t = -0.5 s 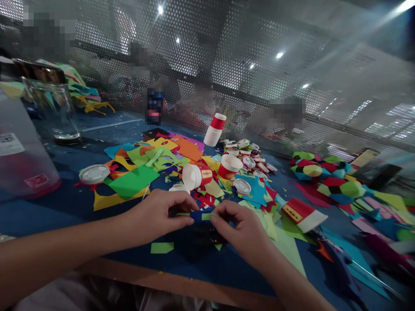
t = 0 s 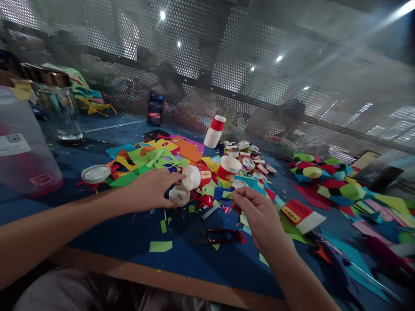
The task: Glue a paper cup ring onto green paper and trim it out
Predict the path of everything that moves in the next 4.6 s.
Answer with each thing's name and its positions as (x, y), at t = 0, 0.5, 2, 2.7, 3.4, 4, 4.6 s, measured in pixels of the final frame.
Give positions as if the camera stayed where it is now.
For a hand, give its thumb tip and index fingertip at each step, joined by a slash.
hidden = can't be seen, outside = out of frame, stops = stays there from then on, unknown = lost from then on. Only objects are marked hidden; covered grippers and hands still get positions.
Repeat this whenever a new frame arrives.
green and blue paper strip: (219, 194) (224, 188) (216, 221) (222, 204) (201, 218) (197, 214) (200, 218)
white paper cup bottom ring: (180, 195) (188, 180) (183, 176) (196, 201) (195, 218) (191, 212) (196, 214)
left hand: (175, 202)/(184, 178) (176, 185)/(194, 170) (177, 180)/(187, 170) (189, 215)/(197, 180) (187, 234)/(204, 189) (186, 227)/(201, 204) (189, 230)/(198, 209)
right hand: (231, 192)/(231, 201) (234, 191)/(232, 200) (233, 208)/(228, 215) (231, 211)/(225, 205) (214, 239)/(205, 238) (209, 238)/(199, 228) (201, 210)/(202, 218)

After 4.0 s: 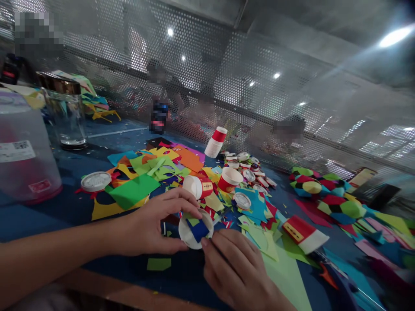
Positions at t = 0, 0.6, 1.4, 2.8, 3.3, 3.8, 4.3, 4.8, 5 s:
green and blue paper strip: (199, 229) (202, 234) (202, 227) (198, 232) (202, 231) (200, 232) (201, 229) (198, 221) (197, 221)
white paper cup bottom ring: (196, 229) (200, 231) (203, 231) (198, 234) (203, 233) (200, 236) (202, 233) (197, 221) (196, 221)
left hand: (188, 244)/(204, 219) (191, 247)/(201, 225) (197, 234)/(200, 231) (193, 217)/(189, 219) (184, 203)/(182, 207) (189, 214)/(188, 219) (189, 219)/(194, 202) (191, 215)/(196, 206) (190, 214)/(199, 205)
right hand: (211, 257)/(201, 245) (204, 225)/(204, 233) (202, 225)/(205, 234) (200, 231)/(204, 240) (204, 229)/(210, 240) (203, 231)/(207, 241) (203, 229)/(208, 238) (208, 224)/(206, 232) (203, 225)/(205, 233)

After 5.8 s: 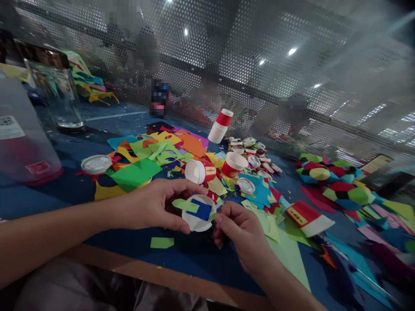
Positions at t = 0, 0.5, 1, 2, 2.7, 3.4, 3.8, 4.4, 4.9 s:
green and blue paper strip: (200, 210) (199, 210) (198, 207) (200, 206) (202, 201) (199, 206) (203, 205) (208, 203) (202, 216)
white paper cup bottom ring: (199, 213) (198, 212) (197, 208) (197, 208) (199, 201) (197, 204) (194, 199) (183, 183) (183, 183)
left hand: (191, 233)/(208, 196) (191, 234)/(207, 197) (191, 224)/(205, 191) (193, 226)/(206, 193) (194, 211)/(193, 188) (194, 219)/(185, 194) (190, 207)/(189, 192) (187, 203)/(196, 184) (181, 213)/(181, 206)
right hand: (209, 212)/(220, 225) (210, 214)/(220, 227) (208, 214)/(214, 223) (210, 213)/(215, 222) (208, 213)/(213, 221) (208, 213)/(213, 223) (212, 215)/(216, 224) (219, 212)/(219, 223) (215, 220)/(218, 230)

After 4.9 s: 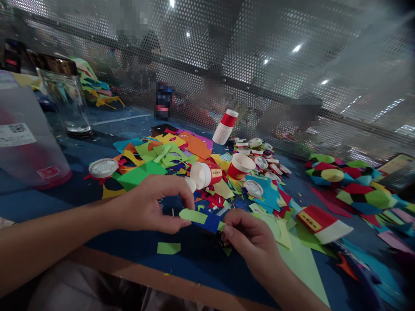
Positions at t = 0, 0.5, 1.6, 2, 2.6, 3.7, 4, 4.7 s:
green and blue paper strip: (209, 222) (202, 201) (199, 194) (206, 195) (228, 212) (225, 229) (225, 230) (219, 228)
black thread snips: (211, 244) (211, 244) (215, 235) (227, 234) (236, 223) (243, 242) (242, 246) (230, 237)
left hand: (187, 218)/(187, 212) (206, 206)/(199, 195) (197, 188)/(192, 191) (206, 193)/(196, 191) (224, 210)/(218, 204) (222, 221)/(211, 221) (221, 222)/(210, 222) (216, 219)/(207, 220)
right hand: (222, 225)/(225, 236) (216, 229)/(214, 213) (224, 241)/(211, 228) (229, 240)/(216, 222) (235, 222)/(229, 222) (230, 217)/(225, 229) (226, 219)/(219, 229) (219, 216)/(221, 231)

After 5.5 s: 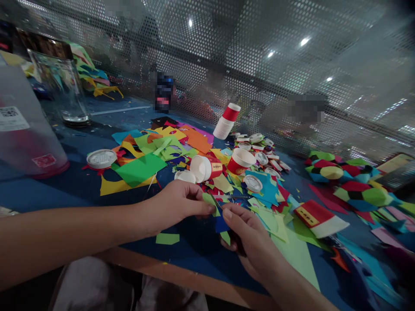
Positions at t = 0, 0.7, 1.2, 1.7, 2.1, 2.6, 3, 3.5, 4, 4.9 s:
green and blue paper strip: (219, 220) (220, 222) (221, 223) (221, 224) (223, 227) (222, 230) (222, 231) (208, 218) (223, 217) (229, 220)
left hand: (217, 211)/(206, 212) (218, 215)/(207, 213) (219, 214)/(209, 213) (220, 214)/(208, 214) (219, 218)/(210, 217) (219, 223)/(210, 219) (221, 224)/(210, 219) (213, 212)/(211, 198) (216, 214)/(207, 205) (219, 245)/(208, 234)
right hand: (219, 207)/(217, 220) (219, 206)/(216, 221) (220, 205)/(215, 218) (220, 205)/(215, 219) (219, 209)/(216, 222) (218, 207)/(219, 225) (220, 207)/(215, 221) (237, 204)/(231, 201) (219, 221)/(222, 232) (218, 225)/(216, 236)

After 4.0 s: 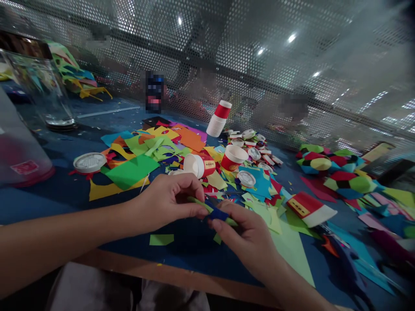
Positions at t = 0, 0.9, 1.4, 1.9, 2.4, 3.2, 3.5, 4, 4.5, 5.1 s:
green and blue paper strip: (216, 213) (221, 217) (220, 222) (220, 222) (221, 219) (218, 222) (224, 223) (224, 217) stops
left hand: (208, 212)/(200, 203) (212, 242)/(200, 232) (210, 245)/(202, 234) (210, 230)/(202, 228) (202, 229)/(200, 233) (199, 231)/(198, 234) (193, 217)/(194, 222) (207, 233)/(202, 223) (206, 230)/(203, 223) (207, 228)/(203, 226)
right hand: (212, 218)/(215, 229) (210, 222)/(209, 233) (212, 222)/(212, 234) (210, 224)/(213, 239) (208, 221)/(214, 232) (207, 233)/(216, 243) (212, 235)/(217, 242) (206, 225)/(210, 237) (207, 222)/(211, 234) (205, 227)/(212, 235)

